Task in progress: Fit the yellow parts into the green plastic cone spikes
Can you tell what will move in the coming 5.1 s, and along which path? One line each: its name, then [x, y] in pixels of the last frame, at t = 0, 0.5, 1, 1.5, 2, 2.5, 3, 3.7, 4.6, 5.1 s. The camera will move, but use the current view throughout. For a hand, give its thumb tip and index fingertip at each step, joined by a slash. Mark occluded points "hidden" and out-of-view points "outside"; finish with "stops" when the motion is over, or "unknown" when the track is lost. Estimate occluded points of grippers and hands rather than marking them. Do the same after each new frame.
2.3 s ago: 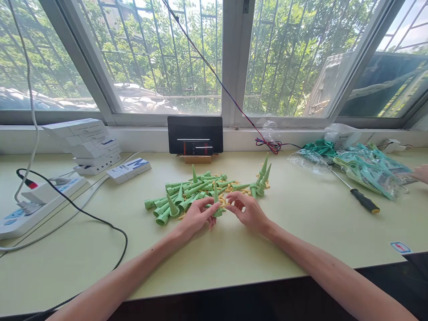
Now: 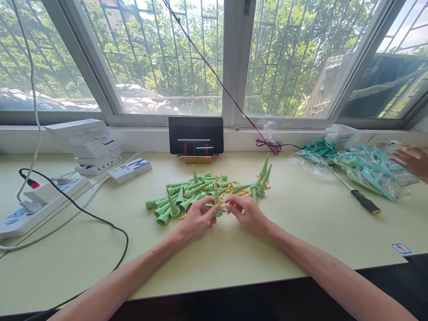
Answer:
left hand: [222, 206]/[219, 209] [223, 208]/[218, 210] [225, 210]/[219, 212] [224, 211]/[220, 214] [224, 210]/[217, 215] [223, 206]/[219, 209] [224, 209]/[217, 211] [225, 214]/[222, 221] [223, 207]/[220, 212] [223, 208]/[219, 213]
right hand: [228, 207]/[224, 207] [227, 208]/[226, 211] [227, 209]/[230, 216] [229, 208]/[234, 219] [229, 206]/[233, 219] [226, 208]/[228, 213] [226, 208]/[233, 216] [228, 208]/[234, 222] [227, 209]/[223, 207] [227, 208]/[232, 219]

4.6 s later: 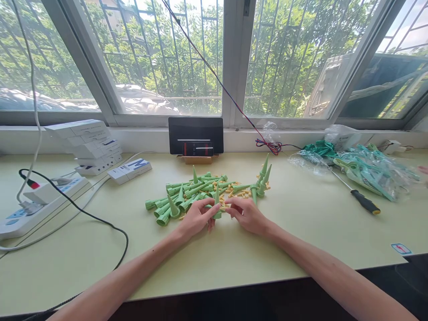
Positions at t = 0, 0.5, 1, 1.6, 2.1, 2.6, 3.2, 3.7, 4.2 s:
right hand: [226, 209]/[223, 207] [227, 208]/[232, 220] [228, 208]/[233, 220] [228, 207]/[231, 219] [226, 211]/[225, 206] [224, 214]/[227, 211] [225, 214]/[226, 213] [225, 212]/[230, 216] [226, 210]/[236, 221]

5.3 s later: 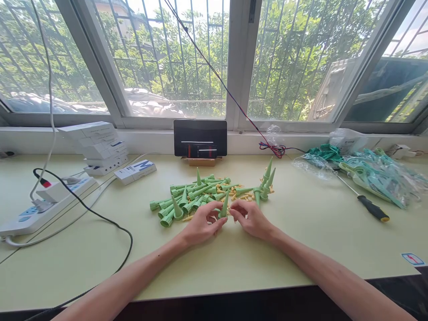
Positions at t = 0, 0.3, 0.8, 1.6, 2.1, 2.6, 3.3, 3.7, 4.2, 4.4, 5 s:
left hand: [228, 219]/[228, 211] [227, 219]/[229, 211] [227, 213]/[224, 204] [227, 212]/[224, 206] [227, 215]/[224, 206] [226, 215]/[224, 205] [228, 214]/[225, 205] [226, 210]/[223, 204] [226, 210]/[223, 205] [226, 212]/[223, 205] [227, 214]/[222, 205]

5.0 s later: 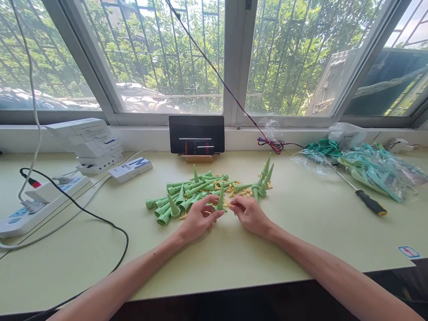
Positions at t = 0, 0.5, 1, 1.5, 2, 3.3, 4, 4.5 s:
right hand: [232, 206]/[233, 212] [232, 206]/[235, 215] [231, 204]/[234, 216] [228, 206]/[225, 201] [227, 206]/[227, 211] [228, 206]/[231, 220] [226, 205]/[232, 215] [227, 208]/[228, 213]

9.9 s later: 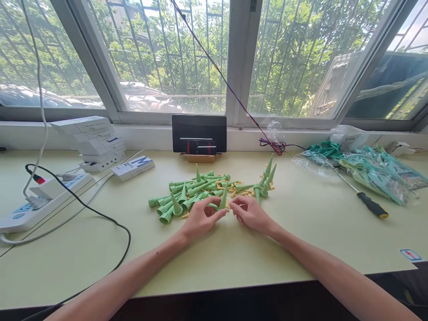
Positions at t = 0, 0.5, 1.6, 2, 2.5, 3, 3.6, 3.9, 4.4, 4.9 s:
green plastic cone spike: [223, 200] [224, 200] [228, 205] [228, 208] [226, 203] [223, 200] [225, 201] stops
small yellow plastic part: [229, 206] [229, 207] [233, 213] [235, 213] [230, 209] [228, 208] [229, 210] stops
right hand: [229, 204]/[233, 212] [230, 207]/[233, 217] [229, 203]/[234, 218] [231, 210]/[237, 220] [229, 203]/[234, 218] stops

